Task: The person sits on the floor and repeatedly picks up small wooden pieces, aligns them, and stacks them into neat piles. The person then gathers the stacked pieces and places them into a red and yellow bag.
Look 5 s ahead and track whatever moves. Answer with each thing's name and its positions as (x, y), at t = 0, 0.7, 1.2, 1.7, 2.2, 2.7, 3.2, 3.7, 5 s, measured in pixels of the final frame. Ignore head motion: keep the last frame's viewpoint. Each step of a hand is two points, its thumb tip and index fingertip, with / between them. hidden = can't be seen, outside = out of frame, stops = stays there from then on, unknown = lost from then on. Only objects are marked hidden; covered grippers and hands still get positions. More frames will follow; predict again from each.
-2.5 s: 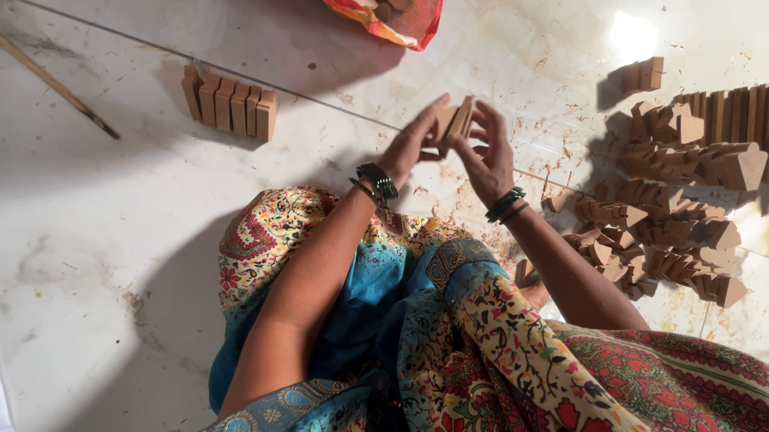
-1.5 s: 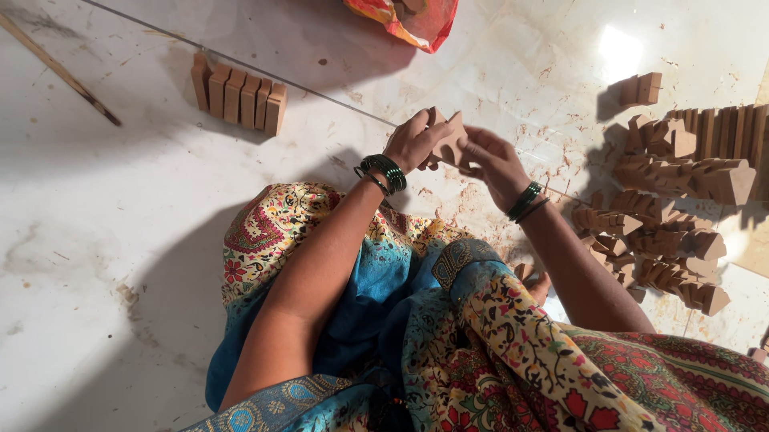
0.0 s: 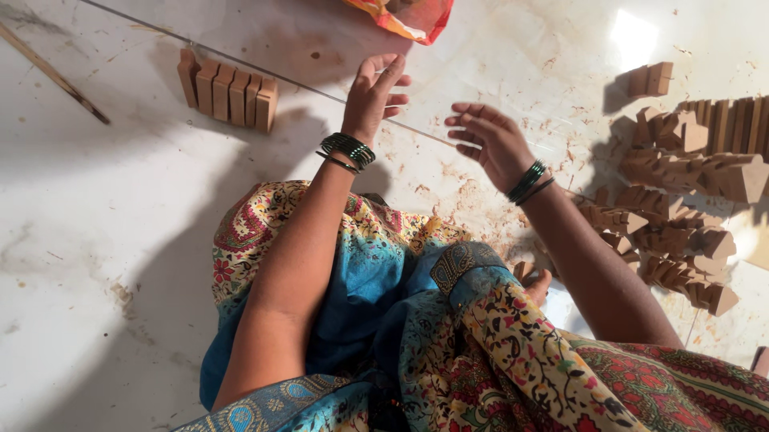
red and yellow bag: (406, 17) (406, 17) (406, 17) (406, 17) outside outside outside outside outside
left hand: (397, 60)/(396, 61) (408, 129)/(386, 103) (417, 132)/(405, 95) (379, 130)/(373, 91) (391, 38)/(376, 38) outside outside outside outside
right hand: (467, 119)/(457, 110) (435, 268)/(438, 249) (462, 201)/(461, 190) (498, 134)/(488, 128) (486, 43)/(474, 43) (472, 11)/(462, 7) outside outside outside

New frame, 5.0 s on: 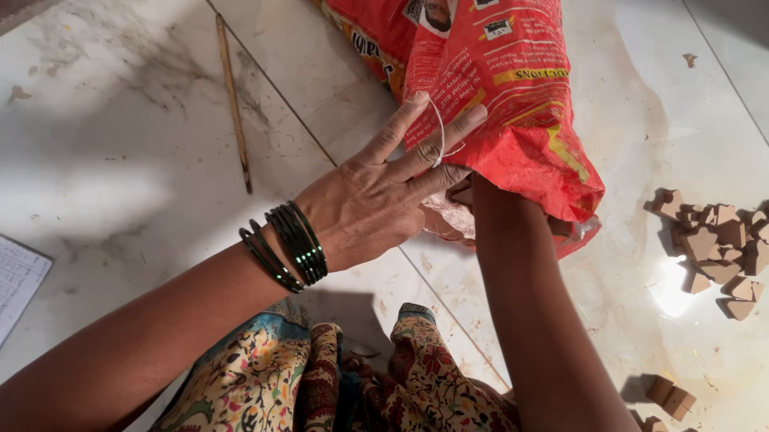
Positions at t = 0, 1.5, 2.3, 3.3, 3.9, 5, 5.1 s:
red and yellow bag: (487, 96) (494, 161) (488, 161) (504, 186) (472, 163) (489, 181) (491, 207)
handful of flat wooden pieces: hidden (525, 250) (504, 230) hidden hidden hidden hidden
left hand: (430, 206)/(441, 191) (516, 233)/(518, 215) (439, 172)/(457, 164) (581, 245)/(614, 192) (482, 314)/(488, 274) (392, 325)/(457, 300) (371, 325)/(448, 318)
right hand: (490, 88)/(506, 65) (572, 266)/(536, 234) (579, 261)/(526, 226) (414, 278)/(409, 264) (527, 244)/(540, 230) (465, 275)/(467, 257) (463, 281)/(464, 264)

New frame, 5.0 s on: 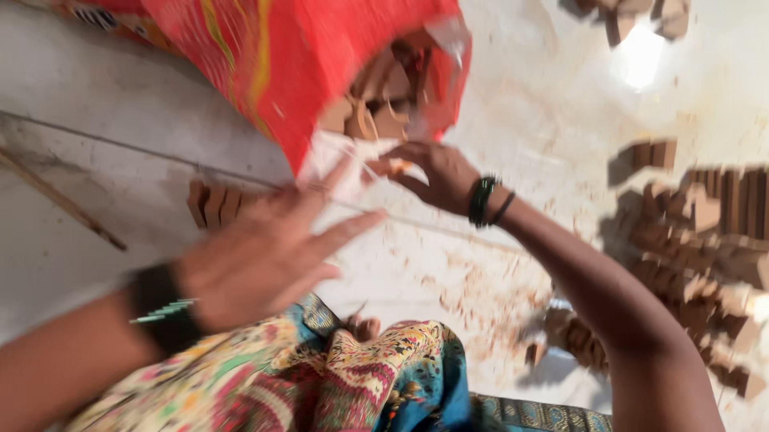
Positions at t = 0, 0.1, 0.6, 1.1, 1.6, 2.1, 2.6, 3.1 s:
red and yellow bag: (330, 66) (339, 92) (387, 204) stops
small wooden piece: hidden hidden hidden (565, 281) (565, 281) (552, 273) (516, 260) (480, 248)
left hand: (332, 277)/(372, 210) (296, 295)/(356, 236) (450, 354)/(449, 330) (454, 293)/(456, 270) (433, 268)/(433, 255) (537, 279)/(550, 273) (517, 321)/(534, 311) (457, 312)/(457, 300)
right hand: (398, 177)/(390, 160) (395, 185)/(385, 168) (485, 290)/(485, 270) (378, 357)/(386, 356) (419, 306)/(423, 305) (562, 296)/(563, 284) (573, 290)/(575, 279) (542, 280)/(544, 268)

